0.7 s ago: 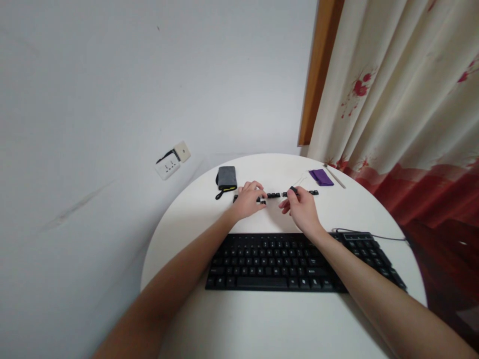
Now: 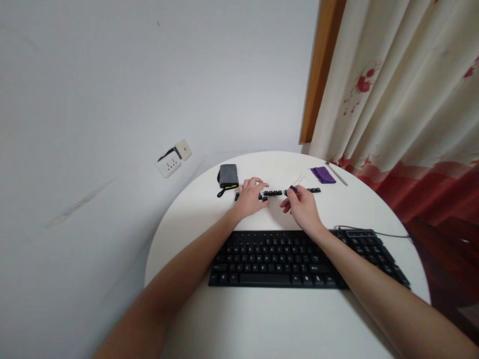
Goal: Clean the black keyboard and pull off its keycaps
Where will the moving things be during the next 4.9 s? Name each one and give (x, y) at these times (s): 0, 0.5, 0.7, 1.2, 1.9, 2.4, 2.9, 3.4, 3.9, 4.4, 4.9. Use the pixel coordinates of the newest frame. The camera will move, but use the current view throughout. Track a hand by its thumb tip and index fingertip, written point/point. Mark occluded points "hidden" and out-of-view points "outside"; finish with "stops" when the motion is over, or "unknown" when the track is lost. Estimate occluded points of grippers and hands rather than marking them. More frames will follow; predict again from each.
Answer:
wire keycap puller with black handle: (293, 188) (292, 189) (292, 188) (291, 190) (286, 193) (279, 216) (271, 228) (280, 212) (297, 198) (302, 195) (310, 189)
black keycap: hidden hidden hidden hidden hidden hidden hidden (274, 234) (282, 212) (280, 201) (275, 195)
left hand: (267, 202)/(269, 188) (265, 201)/(267, 187) (264, 200)/(267, 186) (264, 199)/(266, 186) (257, 185)/(260, 184) (268, 245)/(268, 240) (266, 249)/(267, 238) (272, 239)/(272, 233) (281, 216)/(287, 212) (283, 205)/(286, 201) (277, 200)/(277, 196)
right hand: (286, 190)/(287, 196) (286, 190)/(287, 196) (286, 190)/(287, 197) (284, 190)/(286, 197) (282, 197)/(285, 204) (276, 222)/(278, 226) (270, 233)/(273, 239) (276, 213)/(282, 221) (290, 199)/(291, 202) (295, 194)/(296, 198) (303, 188)/(303, 193)

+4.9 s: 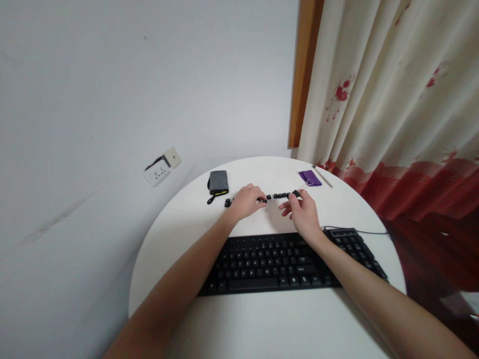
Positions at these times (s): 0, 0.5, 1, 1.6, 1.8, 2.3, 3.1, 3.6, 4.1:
wire keycap puller with black handle: (296, 193) (295, 195) (293, 195) (292, 195) (292, 195) (292, 195) (289, 197) (274, 216) (266, 238)
left hand: (267, 205)/(267, 201) (264, 209)/(264, 202) (262, 205)/(264, 187) (264, 203)/(262, 185) (264, 203)/(262, 185) (263, 203)/(261, 185) (262, 194)/(259, 181) (258, 234)/(262, 232) (255, 250)/(260, 243)
right hand: (290, 193)/(290, 197) (287, 194)/(288, 199) (286, 195)/(288, 199) (285, 195)/(287, 200) (286, 195)/(287, 199) (285, 196)/(286, 200) (282, 198)/(285, 202) (271, 219)/(275, 226) (265, 242)/(269, 248)

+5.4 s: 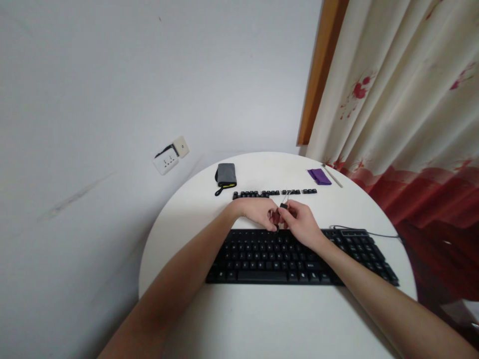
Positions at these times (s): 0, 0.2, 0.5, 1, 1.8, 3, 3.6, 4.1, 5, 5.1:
wire keycap puller with black handle: (284, 207) (297, 195) (301, 194) (304, 193) (305, 192) (302, 192) (297, 196) (283, 220) (281, 214) (282, 213)
black keycap: (278, 227) (284, 210) (288, 208) (295, 209) (277, 200) (273, 196) stops
left hand: (275, 232)/(273, 228) (281, 215)/(284, 211) (286, 211)/(289, 210) (293, 212)/(296, 210) (276, 204)/(275, 202) (273, 198)/(278, 184) (264, 178)/(268, 174) (273, 232)/(274, 230) (276, 245)/(278, 235) (277, 244)/(278, 234)
right hand: (280, 209)/(284, 217) (293, 195)/(293, 201) (296, 193)/(297, 198) (298, 192)/(298, 197) (298, 190)/(298, 196) (296, 192)/(296, 198) (293, 195)/(294, 202) (282, 225)/(286, 232) (278, 218)/(282, 227) (279, 217)/(284, 225)

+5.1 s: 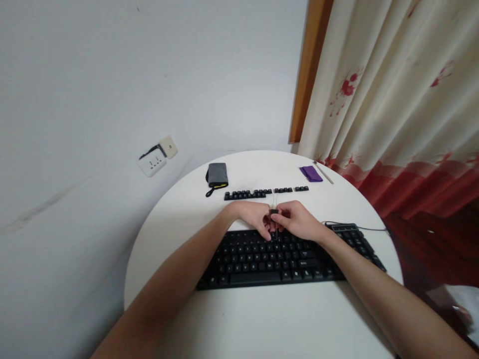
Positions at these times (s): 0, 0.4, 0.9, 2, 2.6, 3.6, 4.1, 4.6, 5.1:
wire keycap puller with black handle: (274, 212) (294, 191) (296, 191) (295, 191) (299, 189) (297, 189) stops
black keycap: (274, 236) (282, 205) (284, 206) (285, 209) (269, 198) stops
left hand: (270, 243)/(271, 233) (286, 212)/(283, 210) (285, 210)/(288, 205) (287, 212)/(289, 210) (272, 204)/(270, 202) (263, 199)/(273, 199) (261, 198)/(271, 197) stops
right hand: (271, 216)/(276, 225) (289, 192)/(291, 198) (290, 191)/(291, 194) (289, 192)/(290, 194) (293, 189)/(294, 194) (291, 189)/(292, 194) stops

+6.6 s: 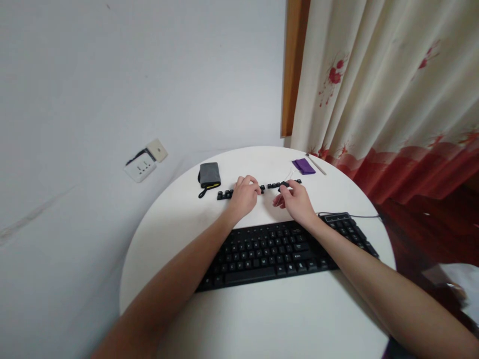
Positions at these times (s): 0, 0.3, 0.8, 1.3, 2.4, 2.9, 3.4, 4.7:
wire keycap puller with black handle: (284, 184) (284, 185) (270, 207) (270, 217) (272, 219) (273, 200) (284, 183) (291, 182)
black keycap: hidden hidden hidden hidden hidden (267, 219) (271, 195) (273, 197)
left hand: (252, 192)/(260, 196) (251, 188)/(258, 195) (266, 212)/(270, 214) (266, 212)/(269, 215) (266, 211)/(273, 213) (268, 203)/(271, 207) (274, 201)/(276, 196) (275, 201)/(276, 196)
right hand: (279, 186)/(281, 191) (279, 186)/(281, 193) (269, 212)/(275, 219) (272, 223)/(279, 226) (274, 227)/(283, 230) (273, 201)/(275, 208) (280, 185)/(282, 189) (286, 182)/(288, 187)

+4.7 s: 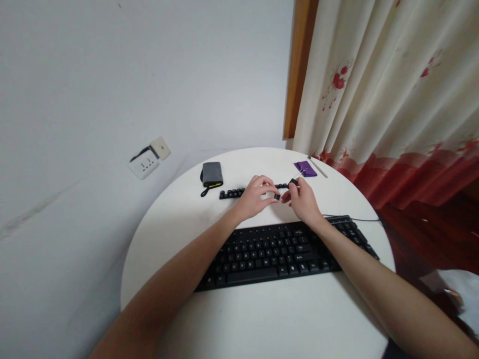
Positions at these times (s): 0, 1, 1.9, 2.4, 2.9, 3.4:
wire keycap puller with black handle: (293, 183) (297, 179) (294, 180) (287, 185) (283, 219) (288, 219)
black keycap: (277, 197) (267, 192) stops
left hand: (278, 201)/(279, 197) (269, 197)/(271, 181) (267, 195)/(270, 178) (271, 191)/(274, 179) (276, 222)/(276, 221) (275, 240)/(279, 232)
right hand: (289, 183)/(291, 188) (294, 178)/(293, 183) (290, 179)/(291, 186) (284, 188)/(286, 194) (287, 223)/(297, 229) (288, 224)/(290, 231)

